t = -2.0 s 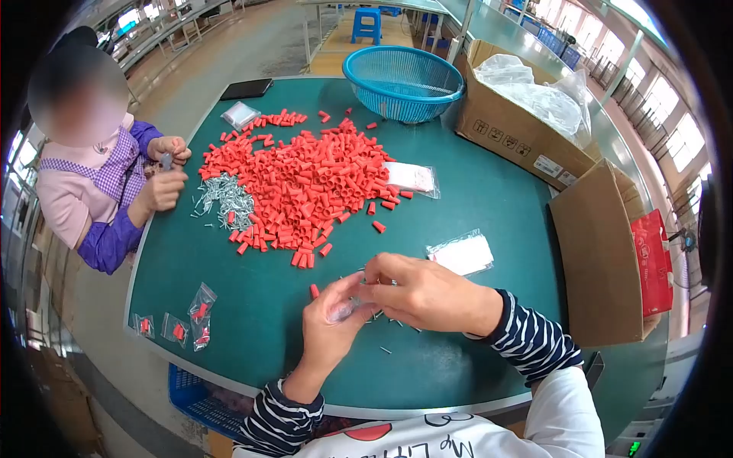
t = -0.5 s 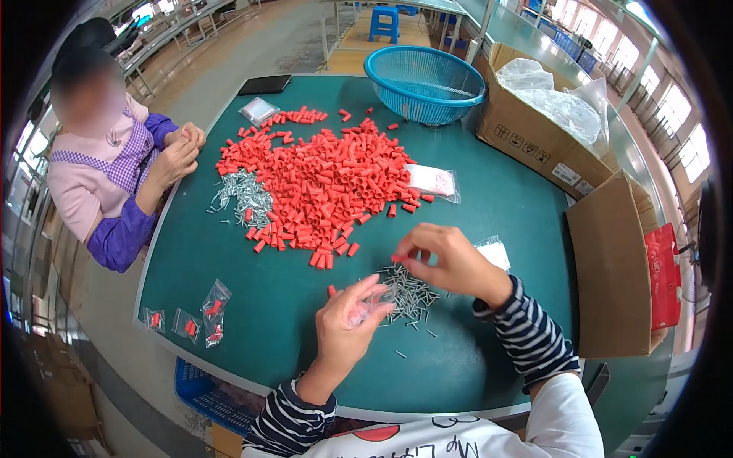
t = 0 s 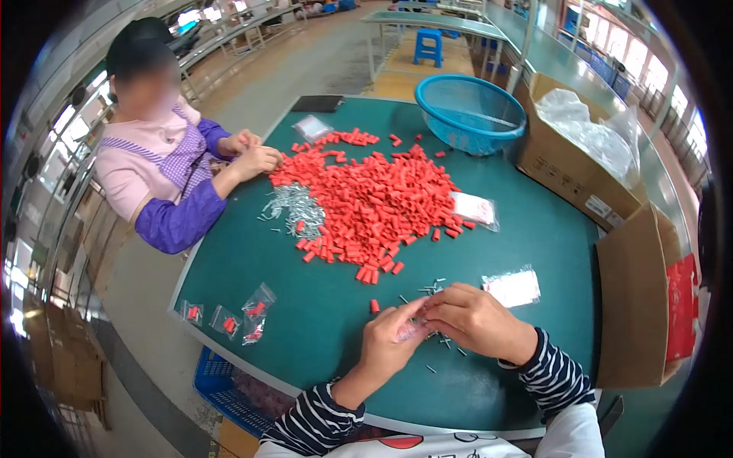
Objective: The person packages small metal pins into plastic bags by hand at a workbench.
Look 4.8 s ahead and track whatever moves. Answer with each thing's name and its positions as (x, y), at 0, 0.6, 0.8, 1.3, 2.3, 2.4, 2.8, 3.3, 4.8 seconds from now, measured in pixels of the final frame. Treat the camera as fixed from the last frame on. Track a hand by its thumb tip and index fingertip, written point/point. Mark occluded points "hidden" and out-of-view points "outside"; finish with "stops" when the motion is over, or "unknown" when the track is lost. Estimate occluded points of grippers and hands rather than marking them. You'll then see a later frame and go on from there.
small clear zip bag: (421, 322) (435, 315) (437, 320) (432, 327) (259, 352) stops
small clear zip bag: hidden hidden hidden hidden (404, 312) (417, 322) (428, 320) (438, 322) (430, 323)
bunch of empty clear bags: (405, 332) (395, 329) (393, 331) (399, 333) (383, 327) (393, 332) stops
left hand: (428, 327)/(423, 297) (425, 323)/(424, 308) (424, 323)/(425, 315) (433, 328)/(432, 321) (411, 307)/(416, 294) (420, 318)/(427, 307) (426, 317)/(431, 316) (433, 323)/(430, 316) (431, 330)/(427, 321)
right hand: (433, 329)/(432, 318) (448, 327)/(451, 315) (451, 327)/(455, 320) (457, 322)/(459, 317) (432, 326)/(432, 306) (430, 336)/(430, 318) (441, 326)/(440, 318) (445, 321)/(441, 316) (449, 291)/(438, 285)

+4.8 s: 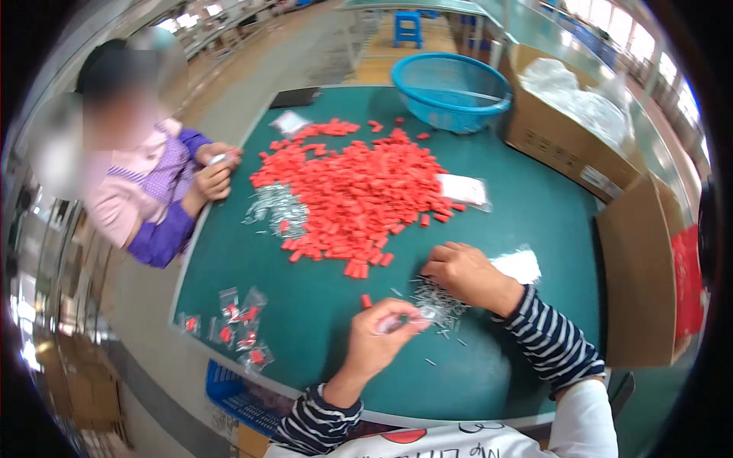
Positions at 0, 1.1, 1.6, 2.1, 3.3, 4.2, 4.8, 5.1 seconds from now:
small clear zip bag: (421, 316) (418, 318) (427, 314) (426, 315) (430, 314) (421, 305) (422, 301) (436, 303)
small metal pin: hidden (451, 285) (452, 295) (439, 315) hidden hidden hidden hidden
left hand: (423, 323)/(419, 314) (422, 325)/(421, 314) (428, 327)/(425, 311) (431, 327)/(428, 308) (426, 324)/(423, 308) (425, 320)/(419, 299) (416, 315)/(408, 297) (438, 316)/(433, 295)
right hand: (442, 280)/(430, 275) (457, 287)/(456, 283) (462, 296)/(458, 291) (450, 319)/(445, 312) (409, 245)/(405, 240) (446, 308)/(435, 297) (455, 309)/(436, 273) (456, 307)/(437, 274)

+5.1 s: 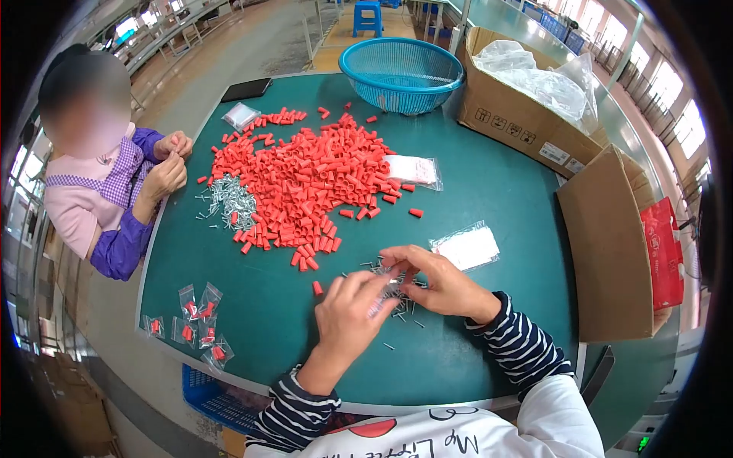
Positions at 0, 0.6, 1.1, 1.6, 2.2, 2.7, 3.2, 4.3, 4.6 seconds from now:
small clear zip bag: (389, 286) (375, 282) (381, 289) (377, 302) (229, 281) (232, 301) stops
small clear zip bag: hidden hidden hidden hidden hidden (362, 276) (381, 304) (368, 301) (371, 296)
red plastic cap: (378, 285) (375, 288) hidden hidden (223, 280) (227, 298) stops
left hand: (390, 298)/(382, 277) (370, 291)/(372, 278) (366, 296)/(363, 289) (373, 303)/(372, 295) (319, 268)/(339, 260) (340, 275)/(358, 268) (381, 300)/(384, 289) (382, 307)/(374, 300) (380, 305)/(376, 286)
right hand: (409, 289)/(385, 255) (395, 291)/(391, 284) (393, 288)/(394, 282) (388, 301)/(391, 297) (328, 260)/(323, 237) (379, 275)/(382, 277) (394, 301)/(397, 301) (420, 245)/(418, 236) (405, 234)/(402, 225)

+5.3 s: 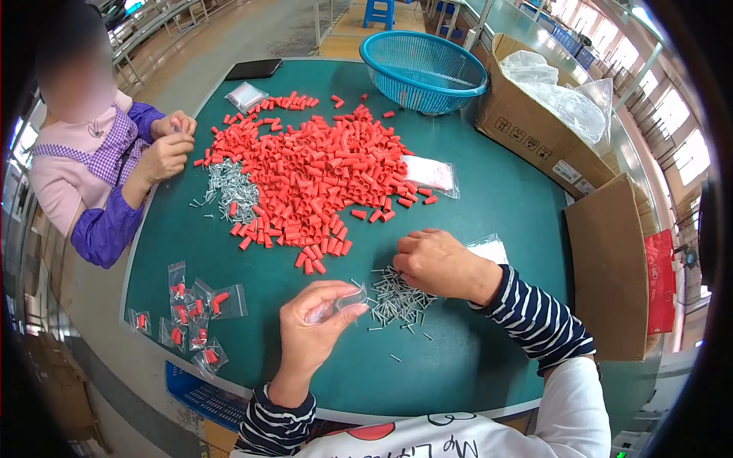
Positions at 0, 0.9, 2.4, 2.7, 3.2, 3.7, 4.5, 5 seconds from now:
small clear zip bag: (352, 299) (367, 305) (362, 300) (362, 301) (360, 298) (367, 304) (384, 289) (388, 287)
bunch of empty clear bags: (321, 311) (336, 314) (331, 314) (332, 314) (329, 313) (337, 315) (350, 302) (355, 295)
left hand: (361, 311)/(353, 293) (376, 314)/(370, 295) (372, 313)/(365, 293) (372, 313)/(365, 293) (371, 311)/(363, 293) (378, 313)/(371, 295) (392, 304)/(387, 281) (393, 298)/(389, 278)
right hand: (411, 276)/(410, 269) (416, 282)/(416, 277) (424, 268)/(423, 263) (415, 276)/(408, 271) (420, 266)/(419, 258) (420, 263)/(421, 255) (418, 271)/(422, 262) (409, 283)/(413, 272)

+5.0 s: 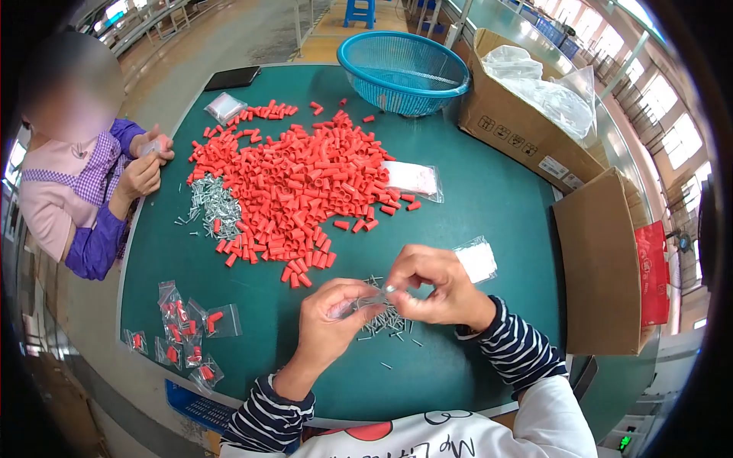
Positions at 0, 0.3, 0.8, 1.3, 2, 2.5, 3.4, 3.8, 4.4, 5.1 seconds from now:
small clear zip bag: (373, 299) (369, 304) (365, 305) (373, 294) (368, 283) (360, 287) (381, 291) (379, 296) (380, 301) (192, 327)
bunch of empty clear bags: (341, 309) (343, 312) (342, 314) (333, 308) (329, 298) (327, 301) (324, 309) (325, 311) (333, 318) (329, 316)
red plastic cap: hidden hidden hidden hidden (374, 243) (374, 266) (373, 307) (375, 307) (288, 324) (191, 332)
small metal pin: (389, 290) (378, 300) hidden hidden hidden hidden hidden hidden hidden hidden
left hand: (379, 310)/(373, 291) (377, 311)/(372, 293) (378, 313)/(372, 297) (366, 306)/(362, 299) (370, 299)/(357, 281) (369, 300)/(361, 279) (363, 306)/(366, 292) (366, 305)/(366, 296) (372, 311)/(372, 303) (317, 281)/(348, 268)
right hand: (393, 297)/(396, 286) (382, 308)/(386, 296) (397, 315)/(386, 308) (399, 254)/(387, 243) (380, 256)/(368, 242) (387, 311)/(366, 298) (390, 315)/(385, 289) (388, 304)/(387, 297) (387, 314)/(391, 311) (359, 298)/(356, 271)

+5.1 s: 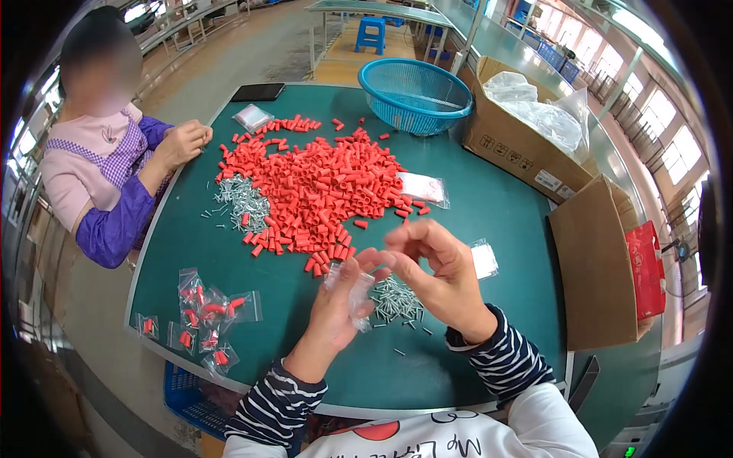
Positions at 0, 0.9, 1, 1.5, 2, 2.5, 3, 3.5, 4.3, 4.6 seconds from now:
small clear zip bag: hidden (405, 287) (405, 282) (408, 290) (387, 290) (397, 292) (400, 288) (375, 283) (378, 284) (381, 284)
bunch of empty clear bags: (353, 293) (358, 294) (356, 293) (362, 293) (357, 300) (366, 302) (364, 299) (346, 292) (352, 294) (355, 295)
small metal pin: hidden hidden hidden hidden hidden hidden hidden hidden (408, 285) (419, 268)
left hand: (346, 258)/(370, 253) (394, 286)/(389, 273) (393, 287)/(388, 274) (396, 288)/(394, 282) (394, 301)/(384, 292) (399, 304)/(397, 292) (397, 302)/(392, 287) (384, 293)/(374, 276) (388, 294)/(379, 275) (391, 298)/(383, 278)
right hand: (387, 262)/(384, 241) (410, 276)/(410, 286) (409, 280)/(408, 274) (419, 281)/(413, 278) (420, 284)/(416, 270) (422, 292)/(411, 272) (427, 300)/(416, 290) (430, 285)/(430, 279) (418, 290)/(417, 283) (422, 279)/(421, 272)

